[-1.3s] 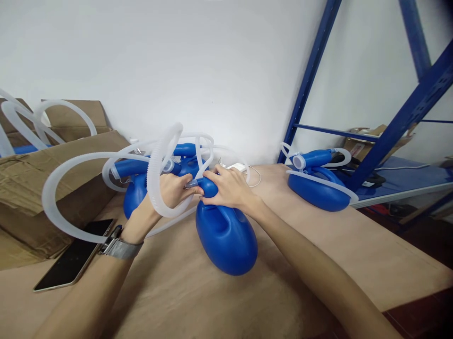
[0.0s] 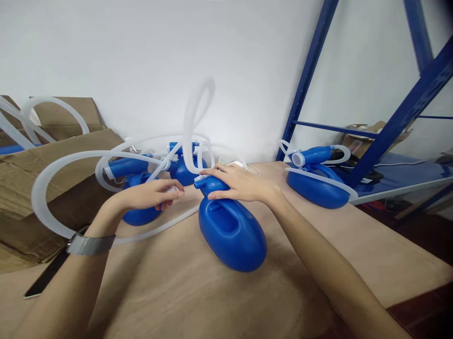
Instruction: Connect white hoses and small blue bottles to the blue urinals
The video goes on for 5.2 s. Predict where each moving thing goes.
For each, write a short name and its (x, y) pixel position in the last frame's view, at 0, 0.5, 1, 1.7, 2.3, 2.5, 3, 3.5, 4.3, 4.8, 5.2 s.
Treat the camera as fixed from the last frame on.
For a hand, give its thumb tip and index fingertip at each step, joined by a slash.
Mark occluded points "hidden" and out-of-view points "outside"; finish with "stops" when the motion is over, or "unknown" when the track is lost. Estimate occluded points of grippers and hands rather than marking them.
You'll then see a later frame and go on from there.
large blue urinal: (232, 234) (235, 233) (233, 232) (237, 231) (235, 234) (233, 239) (213, 240) (210, 243) (207, 250) (208, 250) (211, 252)
small blue bottle: (214, 186) (222, 185) (217, 183) (221, 182) (219, 183) (218, 184) (204, 184) (200, 183) (206, 187) stops
long white corrugated hose: (188, 141) (184, 133) (172, 135) stops
white cap with strap: hidden (243, 174) (241, 173) (238, 172) (245, 180) (243, 196) hidden hidden (256, 201) stops
white plastic ring: hidden (240, 174) (239, 173) (237, 173) (237, 175) (239, 178) (224, 178) (216, 177) (222, 184) stops
left hand: (186, 195)/(184, 197) (200, 229)/(201, 215) (222, 189)/(207, 170) (222, 190)/(208, 169) (220, 191)/(208, 174) (218, 191)/(209, 174) (202, 187)/(199, 176) (210, 189)/(198, 174) (215, 196)/(203, 180) stops
right hand: (207, 195)/(199, 174) (236, 185)/(227, 173) (226, 164)/(224, 168) (232, 158)/(227, 167) (239, 170)/(235, 177) (242, 200)/(239, 197) (216, 205)/(214, 202) (213, 201)/(227, 211) (231, 192)/(229, 185) (218, 187)/(230, 192) (221, 192)/(232, 192)

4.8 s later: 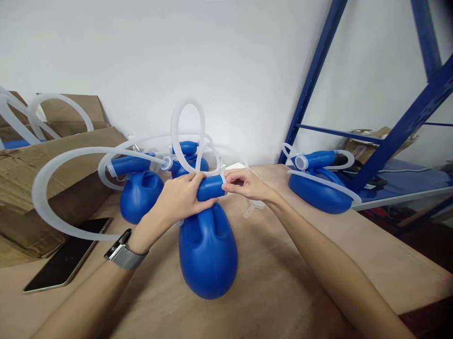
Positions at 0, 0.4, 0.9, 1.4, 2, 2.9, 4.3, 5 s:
large blue urinal: (207, 251) (210, 254) (211, 254) (215, 248) (215, 250) (209, 251) (219, 253) (246, 241)
small blue bottle: (208, 187) (209, 189) (209, 188) (208, 186) (212, 186) (212, 187) (206, 171) (175, 209)
white plastic ring: (224, 184) (226, 184) (228, 184) (228, 177) (230, 182) (244, 183) hidden hidden
left hand: (216, 197)/(204, 182) (217, 198)/(204, 183) (217, 198)/(205, 182) (216, 193)/(202, 176) (219, 195)/(205, 178) (215, 197)/(203, 180) (218, 175)/(201, 159) (191, 195)/(191, 185)
right hand: (219, 188)/(231, 193) (222, 193)/(233, 194) (224, 191)/(233, 194) (228, 183)/(230, 187) (223, 200)/(216, 175) (241, 200)/(231, 179) (217, 222)/(204, 190) (230, 191)/(218, 175)

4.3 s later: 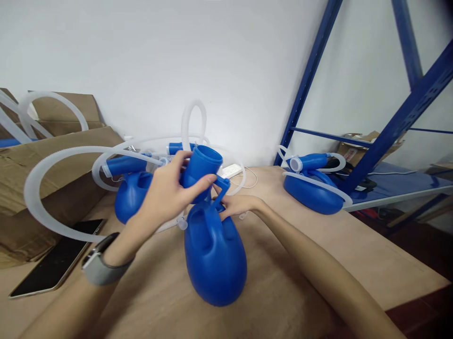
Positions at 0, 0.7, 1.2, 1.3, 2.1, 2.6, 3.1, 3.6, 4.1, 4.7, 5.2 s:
large blue urinal: (214, 254) (242, 241) (241, 243) (243, 241) stops
small blue bottle: (201, 171) (171, 210) stops
long white corrugated hose: (185, 130) (185, 130) (185, 130) (185, 130) (185, 130) (185, 130) (217, 143) (219, 143) (196, 151) (177, 154) (188, 148)
white hose connector lid: hidden (209, 182) (209, 182) (209, 181) (208, 182) (210, 183) (208, 182) (207, 180) (188, 178) (194, 191) (183, 204)
left hand: (214, 176)/(197, 160) (187, 196)/(187, 186) (213, 190)/(210, 178) (213, 189)/(209, 178) (207, 187)/(207, 185) (210, 185)/(209, 183) (216, 167)/(212, 177) (211, 168)/(206, 178) (192, 161)/(191, 167) (202, 179)/(200, 182) (216, 184)/(213, 182)
right hand: (213, 223)/(200, 191) (226, 192)/(215, 176) (212, 196)/(209, 173) (213, 195)/(209, 174) (209, 191)/(210, 171) (210, 212)/(214, 168) (208, 214)/(215, 168) (210, 213)/(213, 169) (209, 210)/(208, 185) (208, 200)/(214, 182) (207, 204)/(211, 194)

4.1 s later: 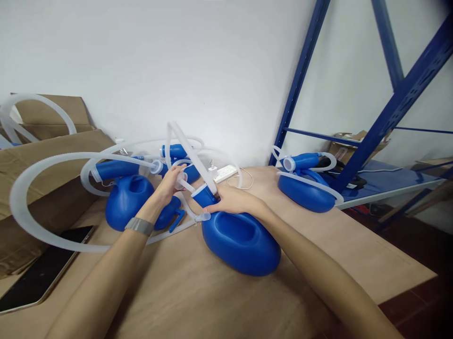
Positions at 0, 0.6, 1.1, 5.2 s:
large blue urinal: (240, 240) (238, 239) (238, 239) (234, 233)
long white corrugated hose: (190, 153) (170, 157) (162, 163) (162, 163)
white hose connector lid: (182, 180) (188, 193) (169, 213) (169, 213)
white plastic ring: (199, 190) (199, 189) (198, 188) (193, 200)
left hand: (186, 163)/(185, 169) (196, 181)/(194, 184) (210, 186)/(207, 184) (207, 196)/(204, 201)
right hand: (203, 213)/(203, 187) (202, 202)/(208, 184) (201, 206)/(205, 196) (192, 200)/(193, 201)

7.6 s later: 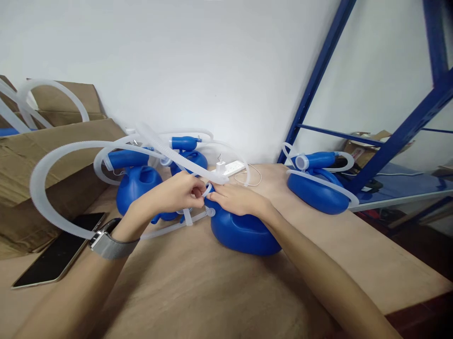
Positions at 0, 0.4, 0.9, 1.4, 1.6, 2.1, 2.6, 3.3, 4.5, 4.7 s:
large blue urinal: (244, 230) (244, 228) (245, 229) (245, 228) (245, 229) (250, 224) (257, 224) stops
small blue bottle: (168, 216) (168, 216) (168, 216) (168, 216) (168, 216) (168, 216) (168, 216) (168, 216) (168, 216) (170, 202)
long white corrugated hose: (173, 155) (173, 155) (173, 155) (173, 155) (173, 155) (173, 155) (161, 211) (157, 158) (165, 252) (165, 252)
white plastic ring: (207, 191) (205, 191) (206, 190) (206, 191) (206, 190) (195, 186) (196, 195) (199, 184) (139, 164) (145, 164)
left hand: (198, 201)/(194, 201) (195, 202)/(197, 200) (191, 197)/(200, 198) (201, 199)/(207, 204) (203, 197)/(205, 203) (200, 192)/(202, 180) (198, 203)/(205, 193) (199, 175)/(209, 166) (152, 152)/(155, 162) (180, 185)/(170, 189)
right hand: (208, 193)/(209, 201) (204, 192)/(202, 189) (204, 193)/(201, 187) (215, 190)/(209, 197) (216, 188)/(211, 194) (216, 188)/(208, 192) (238, 214)/(226, 191) (245, 191)/(241, 173) (245, 187)/(237, 167) (232, 201)/(219, 181)

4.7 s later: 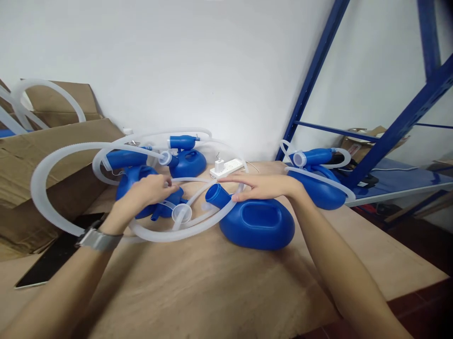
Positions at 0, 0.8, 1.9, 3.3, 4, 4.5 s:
small blue bottle: (168, 201) (185, 159) (209, 178) (203, 158) (192, 186) (188, 184)
white plastic ring: (143, 163) (167, 162) (184, 166) (176, 158) (179, 185) (172, 186)
left hand: (179, 184)/(169, 188) (190, 164)/(176, 150) (208, 164)/(203, 142) (190, 157)/(187, 144) (191, 186)/(183, 179) (182, 189)/(177, 181)
right hand: (231, 199)/(217, 179) (217, 179)/(212, 153) (222, 175)/(210, 154) (228, 166)/(224, 145) (259, 207)/(249, 197) (255, 196)/(253, 193)

